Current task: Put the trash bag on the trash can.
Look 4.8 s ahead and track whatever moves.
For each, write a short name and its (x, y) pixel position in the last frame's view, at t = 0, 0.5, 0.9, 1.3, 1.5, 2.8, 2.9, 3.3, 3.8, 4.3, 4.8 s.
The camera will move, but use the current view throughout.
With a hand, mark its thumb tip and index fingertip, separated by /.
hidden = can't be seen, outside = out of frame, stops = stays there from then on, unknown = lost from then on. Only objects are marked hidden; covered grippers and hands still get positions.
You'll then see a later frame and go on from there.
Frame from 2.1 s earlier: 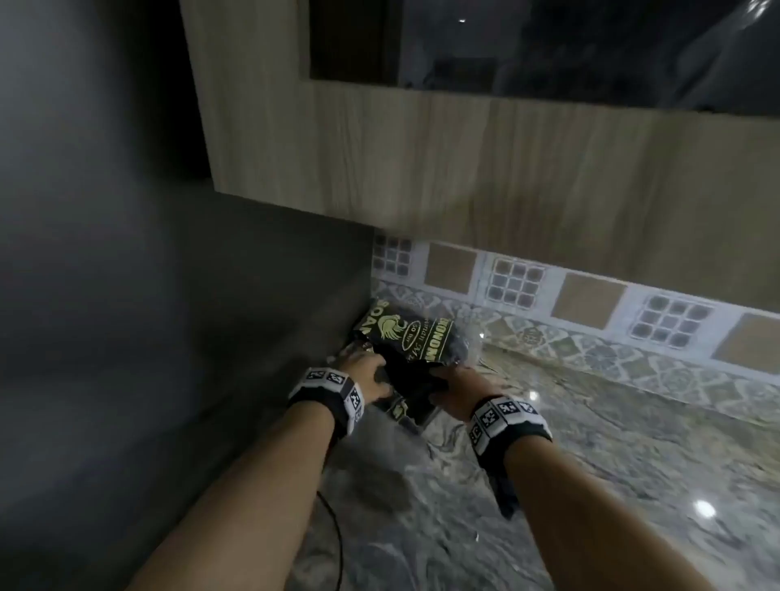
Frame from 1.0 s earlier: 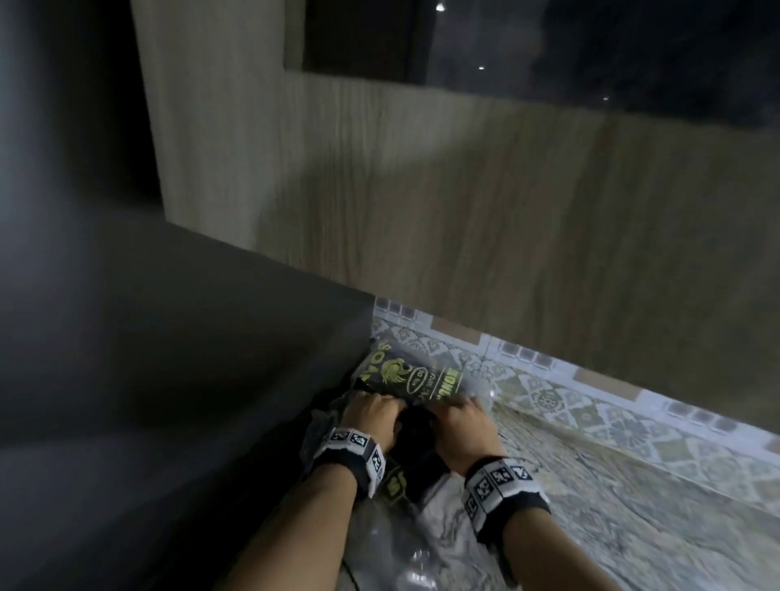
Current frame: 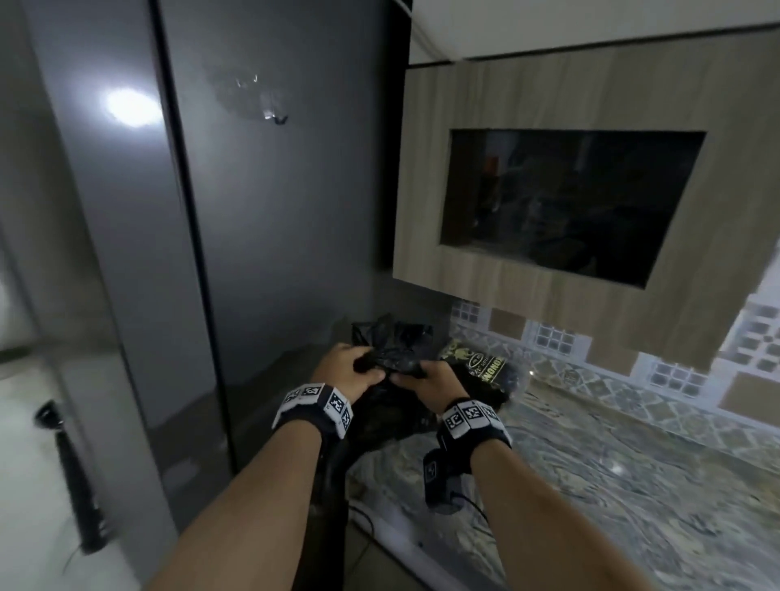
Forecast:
black trash bag: (390, 384) (378, 419) (367, 433) (372, 457) (374, 471) outside outside outside outside outside outside
left hand: (381, 373)/(374, 351) (369, 380)/(373, 389) (320, 409)/(327, 410) (371, 430)/(331, 429) (345, 422)/(296, 430) (298, 590)/(304, 589) outside outside outside outside outside
right hand: (390, 380)/(393, 378) (401, 396)/(392, 402) (388, 404)/(398, 402) (379, 407)/(385, 402) (402, 410)/(403, 411) (381, 550)/(378, 558) (374, 571)/(372, 575) outside outside outside outside

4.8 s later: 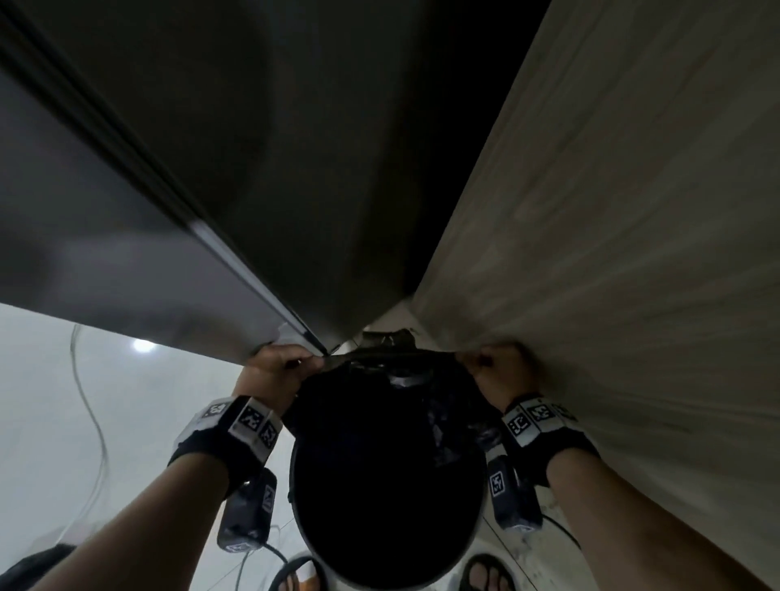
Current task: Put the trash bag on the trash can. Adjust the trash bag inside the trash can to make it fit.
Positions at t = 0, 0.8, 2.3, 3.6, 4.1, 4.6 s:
black trash bag: (390, 402) (386, 449) (390, 407) (382, 415) (384, 424) (380, 400)
round black trash can: (386, 475) (386, 475) (386, 475) (386, 475) (382, 464) (376, 435)
left hand: (318, 367)/(317, 376) (298, 461)/(304, 467) (267, 396)/(272, 390) (321, 395)/(322, 367) (308, 453)/(302, 440) (326, 477)/(325, 474)
right hand: (457, 356)/(475, 378) (461, 444)/(478, 464) (510, 407)/(520, 392) (440, 378)/(442, 354) (469, 434)/(476, 437) (456, 457)/(461, 456)

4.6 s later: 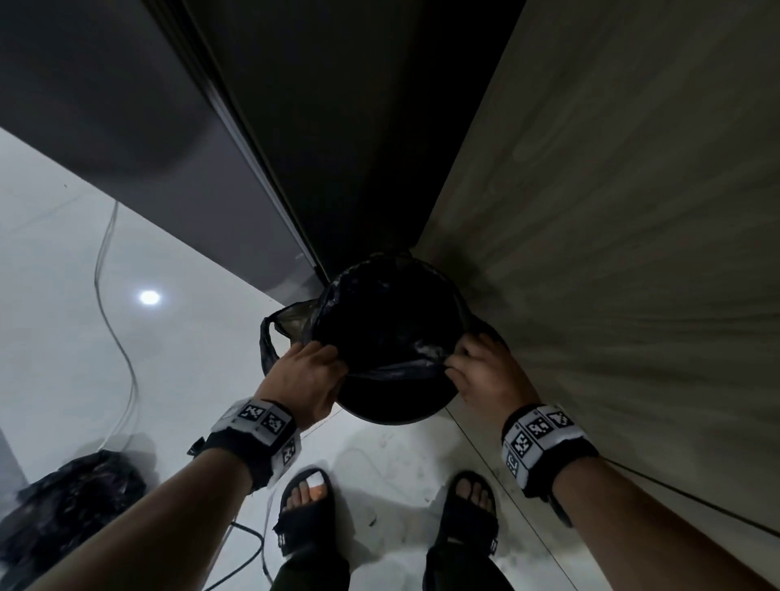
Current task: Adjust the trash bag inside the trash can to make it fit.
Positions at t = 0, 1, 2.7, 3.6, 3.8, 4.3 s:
black trash bag: (386, 327) (386, 346) (383, 361) (385, 354) (384, 356) (383, 362)
round black trash can: (390, 345) (390, 345) (390, 345) (384, 346) (384, 350) (383, 360)
left hand: (339, 386)/(339, 385) (315, 324)/(316, 331) (361, 398)/(351, 379) (351, 353)/(357, 305) (321, 360)/(326, 301) (306, 376)/(309, 323)
right hand: (451, 375)/(455, 375) (471, 334)/(480, 318) (385, 403)/(400, 387) (427, 335)/(419, 303) (444, 360)/(458, 303) (469, 376)/(464, 326)

